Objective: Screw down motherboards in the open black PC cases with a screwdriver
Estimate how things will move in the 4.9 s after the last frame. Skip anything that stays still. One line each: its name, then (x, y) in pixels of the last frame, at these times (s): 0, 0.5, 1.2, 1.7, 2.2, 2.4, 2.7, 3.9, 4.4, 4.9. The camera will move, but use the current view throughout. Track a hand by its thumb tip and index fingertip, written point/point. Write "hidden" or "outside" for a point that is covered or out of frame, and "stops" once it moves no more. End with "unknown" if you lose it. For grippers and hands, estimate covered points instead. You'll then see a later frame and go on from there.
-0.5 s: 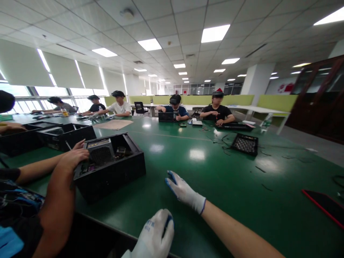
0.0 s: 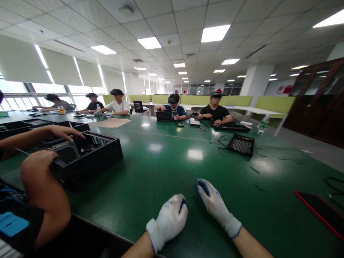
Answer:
open black PC case: (165, 116) (165, 116) (165, 116) (165, 116) (165, 116) (152, 143) (152, 145) (179, 202) (195, 218) (199, 218)
left hand: (183, 204)/(185, 202) (197, 193)/(194, 193) (197, 195)/(194, 197) (197, 195)/(194, 197) (163, 157)/(160, 147) (157, 152)/(155, 142) (160, 151)/(160, 146) outside outside outside
right hand: (199, 186)/(198, 180) (201, 185)/(200, 180) (200, 186)/(199, 181) (199, 187)/(198, 181) (200, 186)/(200, 181) (199, 185)/(199, 181) (199, 186)/(198, 181) (222, 234)/(218, 239) outside (222, 232)/(225, 225)

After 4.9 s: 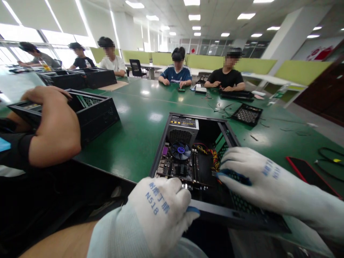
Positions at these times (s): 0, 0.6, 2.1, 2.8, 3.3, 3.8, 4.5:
open black PC case: (199, 168) (202, 171) (216, 168) (224, 171) (226, 170) (223, 169) (227, 169)
left hand: (192, 210)/(181, 206) (191, 210)/(180, 207) (186, 157)/(187, 152) (182, 164)/(184, 154) (181, 160)/(183, 155) (180, 156)/(184, 151) (182, 157)/(182, 153)
right hand: (219, 179)/(222, 175) (189, 161)/(186, 160) (201, 137)/(206, 139) (207, 136)/(207, 137) stops

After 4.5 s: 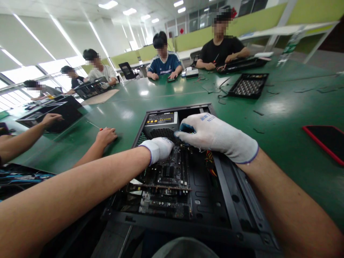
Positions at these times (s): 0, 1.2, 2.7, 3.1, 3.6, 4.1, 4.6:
open black PC case: (185, 174) (182, 178) (184, 177) (155, 189) (135, 170) (97, 148) (61, 135)
round black CPU cooler fan: (172, 147) (173, 148) (174, 148) (189, 137) (170, 136) stops
left hand: (169, 155)/(171, 151) (166, 160)/(173, 151) (166, 163)/(171, 153) (176, 159)/(178, 145) (164, 170)/(166, 167) (95, 135)/(108, 133) (150, 178)/(153, 175)
right hand: (176, 134)/(181, 133) (177, 133)/(185, 135) (177, 133)/(184, 134) (197, 128)/(202, 115) (210, 140)/(206, 126) (129, 131)/(129, 123) (150, 143)/(153, 138)

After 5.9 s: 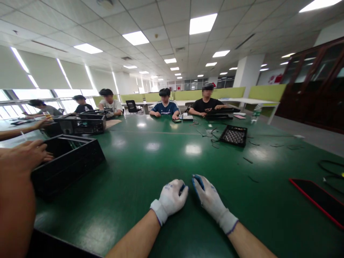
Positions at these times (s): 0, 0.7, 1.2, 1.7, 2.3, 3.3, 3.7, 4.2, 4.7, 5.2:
right hand: (195, 180)/(192, 176) (193, 184)/(191, 178) (193, 183)/(191, 178) (193, 185)/(191, 178) (193, 187)/(190, 179) (193, 186)/(190, 179) stops

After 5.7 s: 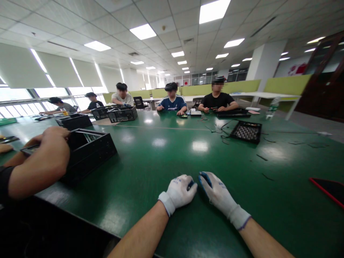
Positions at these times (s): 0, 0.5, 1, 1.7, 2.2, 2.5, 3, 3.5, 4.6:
right hand: (202, 179)/(199, 174) (202, 181)/(199, 175) (202, 179)/(199, 175) (202, 183)/(198, 176) (202, 183)/(199, 175) (204, 186)/(198, 177) (201, 181)/(199, 175) (201, 178)/(199, 175) (200, 178)/(199, 175)

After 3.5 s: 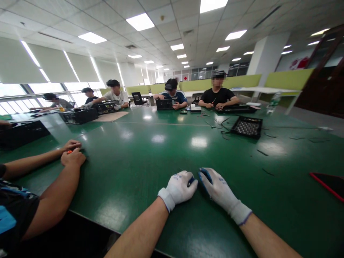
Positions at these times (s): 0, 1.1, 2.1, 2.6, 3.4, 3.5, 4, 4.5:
open black PC case: (164, 104) (164, 104) (164, 104) (165, 118) (171, 128) (171, 132) (148, 172) (141, 212)
left hand: (197, 181)/(192, 183) (197, 181)/(192, 184) (176, 148)/(174, 146) (165, 125)/(163, 116) (166, 143)/(166, 138) (167, 150)/(168, 145) (171, 232)/(178, 216) outside
right hand: (201, 174)/(199, 171) (201, 174)/(199, 171) (200, 173)/(200, 170) (199, 176)/(200, 169) (204, 169)/(203, 165) (208, 167)/(205, 164) (206, 202)/(197, 199) (206, 256)/(222, 256)

